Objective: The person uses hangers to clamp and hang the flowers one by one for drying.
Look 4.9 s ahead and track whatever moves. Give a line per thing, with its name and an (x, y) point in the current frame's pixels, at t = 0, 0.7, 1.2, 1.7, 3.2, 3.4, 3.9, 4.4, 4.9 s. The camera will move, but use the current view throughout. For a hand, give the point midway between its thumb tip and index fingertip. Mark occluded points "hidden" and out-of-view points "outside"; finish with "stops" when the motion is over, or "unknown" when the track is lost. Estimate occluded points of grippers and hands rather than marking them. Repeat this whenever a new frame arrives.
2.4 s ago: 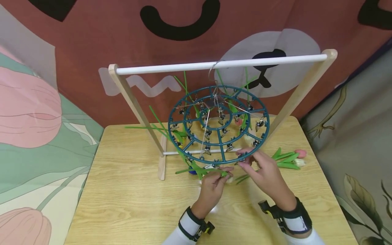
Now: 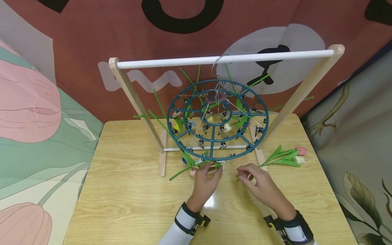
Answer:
white tulip: (214, 165) (227, 166) stops
pink tulip: (281, 154) (281, 154) (281, 154) (281, 154) (268, 167) (264, 168) (258, 170) (258, 172) (244, 173)
left hand: (223, 166) (221, 166) (228, 184) (245, 187) (238, 178) (236, 177) (225, 177) (225, 188) (242, 182)
right hand: (240, 174) (262, 170) (261, 167) (261, 168) (266, 165) (268, 166) (271, 170) (268, 174) (253, 177)

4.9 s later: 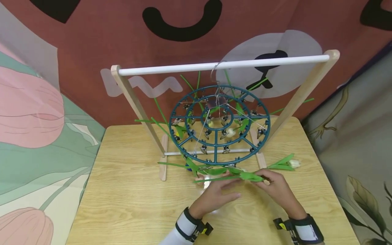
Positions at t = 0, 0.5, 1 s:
pink tulip: (245, 176) (240, 179) (235, 177)
left hand: (243, 186) (249, 181) (245, 177)
right hand: (254, 181) (247, 186) (260, 165)

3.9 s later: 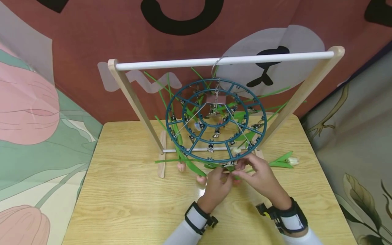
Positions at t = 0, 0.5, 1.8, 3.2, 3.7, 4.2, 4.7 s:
pink tulip: (225, 169) (219, 165) (235, 165) stops
white tulip: (277, 163) (277, 163) (279, 165) (252, 174) (249, 177) (253, 175) (246, 177)
left hand: (235, 168) (230, 164) (251, 184) (227, 183) (223, 185) (219, 185) (244, 183)
right hand: (237, 166) (248, 169) (258, 170) (258, 172) (259, 176) (261, 175) (249, 180)

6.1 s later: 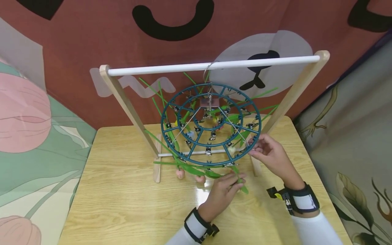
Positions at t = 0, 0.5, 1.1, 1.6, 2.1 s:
white tulip: (238, 180) (236, 177) (234, 172) stops
left hand: (247, 183) (244, 177) (239, 171) stops
right hand: (252, 147) (249, 159) (245, 167) (243, 169) (242, 163)

